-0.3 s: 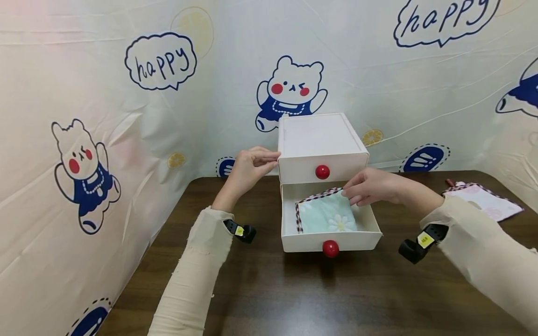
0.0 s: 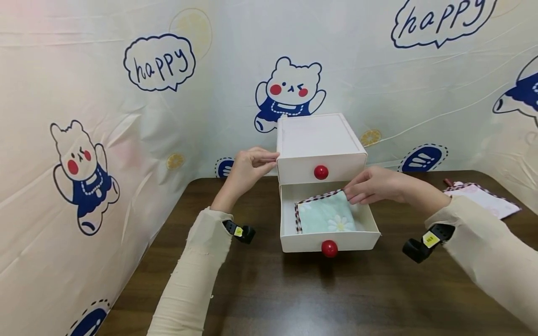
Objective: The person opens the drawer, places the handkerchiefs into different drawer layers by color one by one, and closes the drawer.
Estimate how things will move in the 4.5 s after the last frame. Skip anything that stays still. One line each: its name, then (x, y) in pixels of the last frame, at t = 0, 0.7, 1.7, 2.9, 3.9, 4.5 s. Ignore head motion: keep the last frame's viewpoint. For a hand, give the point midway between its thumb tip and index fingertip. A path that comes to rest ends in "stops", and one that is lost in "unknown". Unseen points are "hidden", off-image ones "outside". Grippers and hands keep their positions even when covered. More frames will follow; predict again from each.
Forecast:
right hand: (337, 193) (349, 191) (380, 212) (369, 256) (327, 264) (323, 257)

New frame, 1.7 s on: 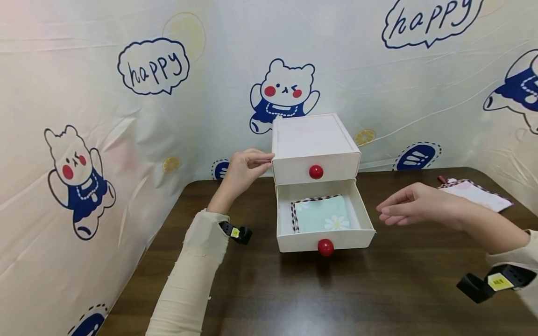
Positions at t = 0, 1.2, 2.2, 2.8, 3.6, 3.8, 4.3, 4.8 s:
white drawer with red knob: (324, 234) (324, 234) (324, 234) (323, 234) (321, 220) (320, 216) (318, 208) (316, 199)
right hand: (375, 210) (365, 253) (324, 263) (320, 256) (316, 236) (315, 230) (313, 220) (312, 210)

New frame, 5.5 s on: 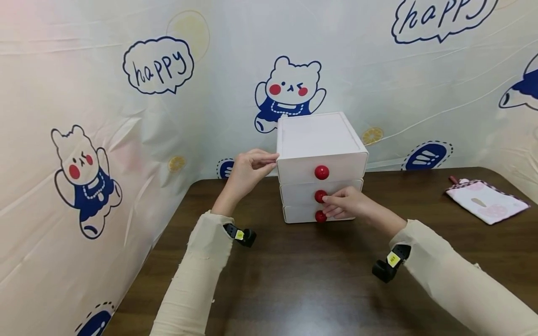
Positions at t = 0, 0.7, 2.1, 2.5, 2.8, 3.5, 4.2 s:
white drawer with red knob: (319, 214) (319, 214) (320, 213) (319, 217) (321, 221) (322, 231) (323, 233)
right hand: (316, 203) (319, 212) (315, 220) (316, 224) (316, 230) (318, 245) (318, 249)

